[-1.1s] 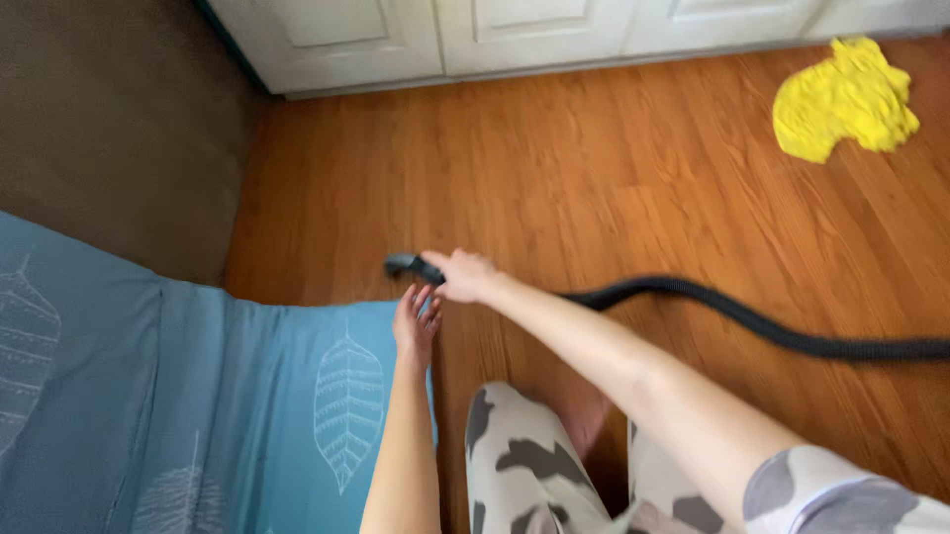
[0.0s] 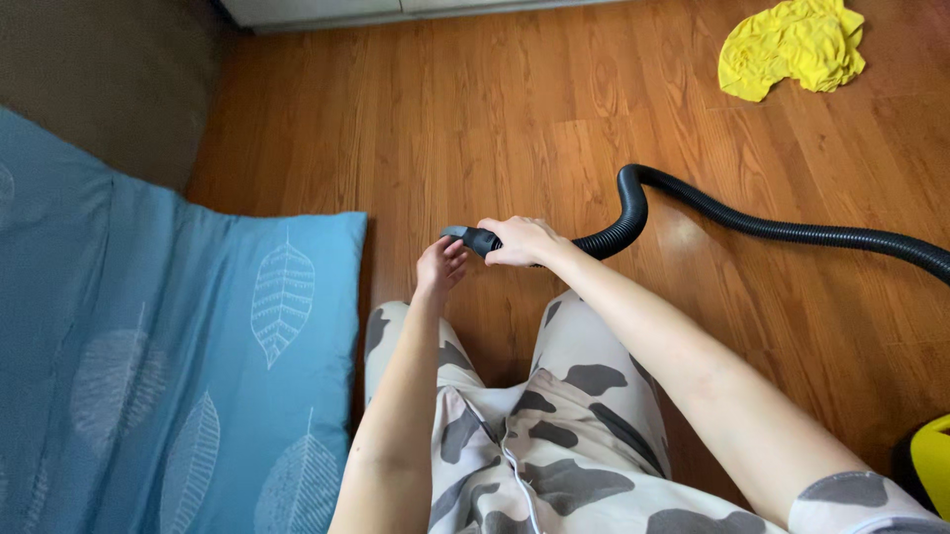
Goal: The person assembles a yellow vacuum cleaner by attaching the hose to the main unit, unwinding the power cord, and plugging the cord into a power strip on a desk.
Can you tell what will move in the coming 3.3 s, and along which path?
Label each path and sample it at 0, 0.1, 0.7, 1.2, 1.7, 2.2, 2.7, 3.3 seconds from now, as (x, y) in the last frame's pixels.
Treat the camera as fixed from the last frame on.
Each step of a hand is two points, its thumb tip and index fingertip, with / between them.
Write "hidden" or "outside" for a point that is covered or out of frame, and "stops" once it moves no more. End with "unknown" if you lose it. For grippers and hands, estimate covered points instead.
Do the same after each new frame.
black vacuum hose with handle: (631, 178) (628, 178) (621, 186) (607, 190) (615, 192) (646, 179) (754, 209) (742, 197)
left hand: (441, 242)/(449, 238) (449, 243)/(457, 243) (420, 284)/(412, 274) (395, 294)/(388, 289) (407, 280)/(392, 272) (421, 249)/(420, 237) (525, 228)/(524, 220) (564, 237)/(552, 210)
right hand: (491, 263)/(481, 229) (490, 271)/(480, 238) (458, 299)/(440, 264) (437, 293)/(412, 269) (439, 285)/(417, 253) (492, 253)/(479, 214) (601, 225)/(604, 195) (574, 226)/(581, 196)

